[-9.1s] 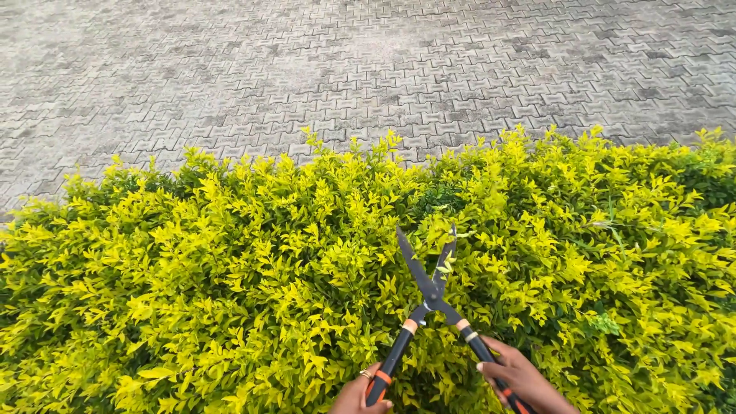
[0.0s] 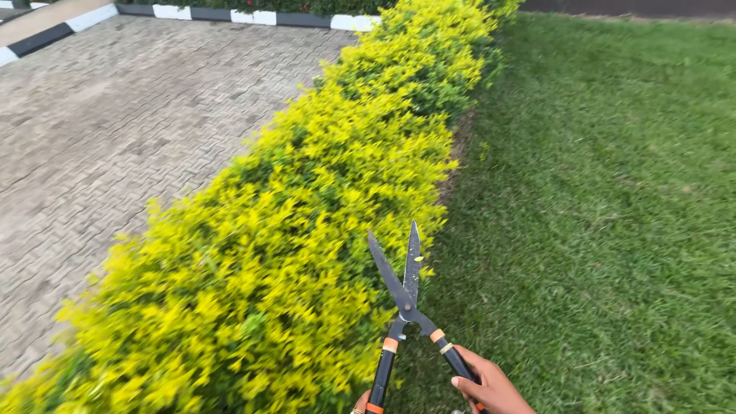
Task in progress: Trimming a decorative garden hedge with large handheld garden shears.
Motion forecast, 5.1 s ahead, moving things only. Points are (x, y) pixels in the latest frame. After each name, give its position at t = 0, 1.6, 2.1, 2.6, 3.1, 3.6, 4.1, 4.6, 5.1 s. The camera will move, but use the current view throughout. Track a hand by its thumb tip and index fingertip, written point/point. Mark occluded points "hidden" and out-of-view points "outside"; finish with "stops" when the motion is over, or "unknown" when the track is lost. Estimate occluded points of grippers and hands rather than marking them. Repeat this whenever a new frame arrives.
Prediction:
garden shears with black and orange handles: (408, 308) (467, 251) (426, 257) (401, 259) (386, 231) (383, 230) (391, 262) (380, 233) (387, 232)
right hand: (458, 383)/(449, 348) (504, 309)/(502, 283) (476, 309)/(463, 288) (455, 283)/(440, 270) (431, 260)/(418, 246) (423, 259)/(413, 244) (451, 277)/(432, 266) (424, 265)/(413, 250) (428, 266)/(420, 250)

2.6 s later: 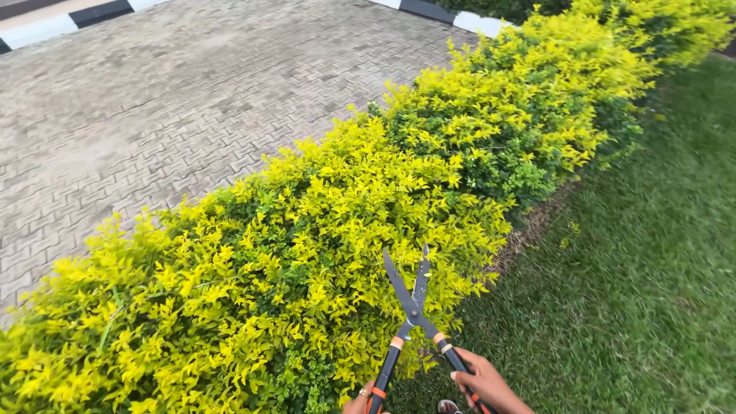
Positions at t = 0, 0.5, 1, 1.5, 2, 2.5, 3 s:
garden shears with black and orange handles: (414, 314) (405, 281) (403, 279) (402, 312) (398, 282) (406, 283) (405, 311)
left hand: (372, 386)/(377, 384) (404, 380)/(387, 351) (415, 372)/(399, 343) (369, 395)/(369, 380) (406, 383)/(387, 352) (418, 384)/(396, 354) (361, 385)/(368, 387)
right hand: (458, 378)/(448, 351) (440, 338)/(434, 313) (433, 332)/(429, 308) (459, 363)/(444, 339) (430, 341)/(426, 316) (435, 344)/(434, 318) (458, 361)/(446, 334)

